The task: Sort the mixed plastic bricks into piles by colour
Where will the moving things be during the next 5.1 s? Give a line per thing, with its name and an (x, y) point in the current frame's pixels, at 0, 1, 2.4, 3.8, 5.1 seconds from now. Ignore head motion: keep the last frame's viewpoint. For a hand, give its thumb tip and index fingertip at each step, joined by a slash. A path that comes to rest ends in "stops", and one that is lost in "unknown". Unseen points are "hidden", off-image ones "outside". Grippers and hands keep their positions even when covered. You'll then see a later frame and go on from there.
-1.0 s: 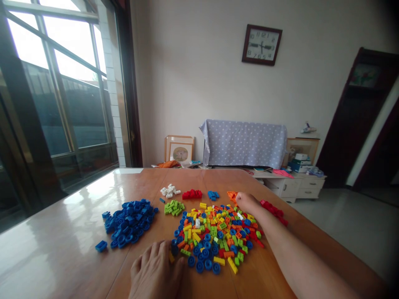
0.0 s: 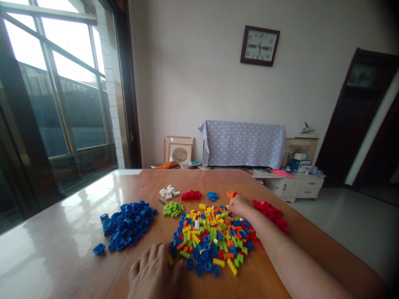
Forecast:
left hand: (180, 261)/(173, 249) (180, 260)/(174, 250) (172, 264)/(170, 255) (167, 271)/(171, 255) (167, 267)/(170, 258)
right hand: (230, 208)/(232, 209) (242, 198)/(240, 192) (235, 205)/(233, 200) (255, 236)/(254, 226) (243, 222)/(244, 220)

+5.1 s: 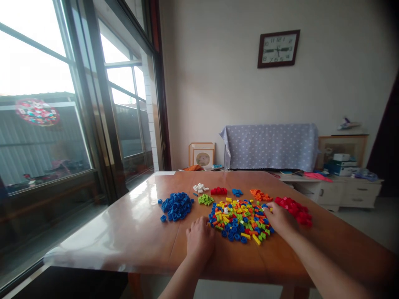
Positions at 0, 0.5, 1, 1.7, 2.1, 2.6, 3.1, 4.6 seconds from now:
handful of blue bricks: hidden (215, 229) (213, 230) (160, 218) (158, 215) hidden hidden hidden
left hand: (209, 228)/(210, 224) (219, 231)/(219, 229) (219, 236)/(218, 233) (165, 216)/(163, 214) (157, 214)/(158, 210) (163, 215)/(162, 211) (192, 218)/(194, 217) (209, 220)/(211, 218)
right hand: (265, 209)/(266, 208) (228, 240)/(223, 232) (226, 242)/(223, 232) (225, 241)/(227, 243) (227, 240)/(228, 244) (229, 239)/(229, 244) (244, 229)/(239, 227) (242, 229)/(237, 232)

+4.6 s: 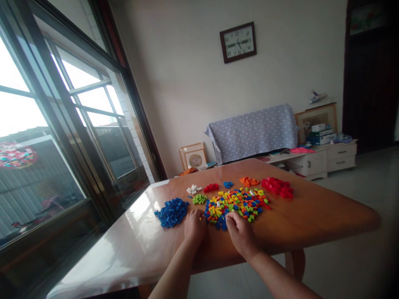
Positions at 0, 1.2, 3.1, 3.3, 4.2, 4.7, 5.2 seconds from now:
round blue brick: hidden hidden (174, 232) (174, 232) (190, 221) hidden hidden
left hand: (203, 217)/(204, 215) (208, 230)/(207, 228) (163, 219)/(164, 216) (176, 218)/(168, 212) (190, 225)/(195, 223) (184, 223)/(187, 218) (206, 222)/(205, 218)

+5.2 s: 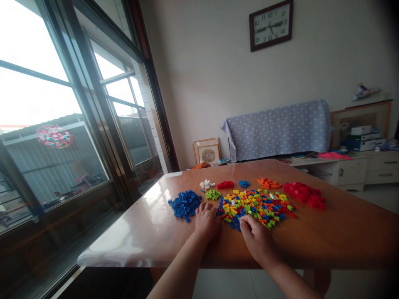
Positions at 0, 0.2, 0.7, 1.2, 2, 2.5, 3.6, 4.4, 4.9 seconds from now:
left hand: (220, 218)/(219, 214) (220, 216)/(220, 213) (182, 221)/(182, 215) (185, 221)/(181, 216) (215, 213)/(216, 210) (216, 212)/(218, 211) (184, 209)/(184, 208) (182, 211)/(183, 207) (215, 219)/(218, 212)

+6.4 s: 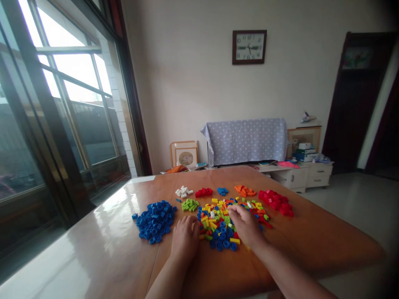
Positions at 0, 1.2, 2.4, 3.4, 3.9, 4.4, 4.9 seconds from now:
right hand: (231, 212)/(227, 213) (228, 207)/(228, 207) (218, 203)/(216, 200) (217, 202)/(218, 203) (212, 205)/(210, 207) (210, 211)/(206, 215) (204, 212)/(200, 212)

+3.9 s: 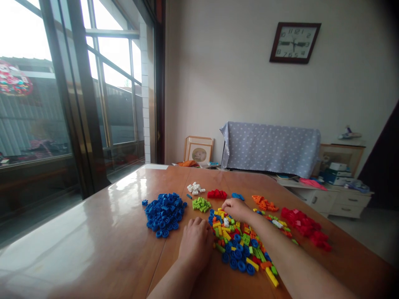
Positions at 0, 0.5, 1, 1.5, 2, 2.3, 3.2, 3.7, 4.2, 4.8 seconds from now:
left hand: (210, 231)/(210, 235) (210, 231)/(210, 235) (205, 231)/(207, 225) (214, 232)/(211, 224) (232, 255)/(217, 223) (232, 255)/(217, 224) (221, 220)/(214, 211) (224, 193)/(221, 193) (225, 209)/(226, 208) (228, 213)/(228, 216)
right hand: (227, 210)/(224, 211) (224, 216)/(219, 219) (218, 215)/(213, 214) (222, 211)/(215, 211) (224, 215)/(218, 214) (228, 215)/(220, 213) (254, 207)/(254, 213) (260, 206)/(255, 204) (253, 213)/(250, 217) (240, 217)/(235, 217)

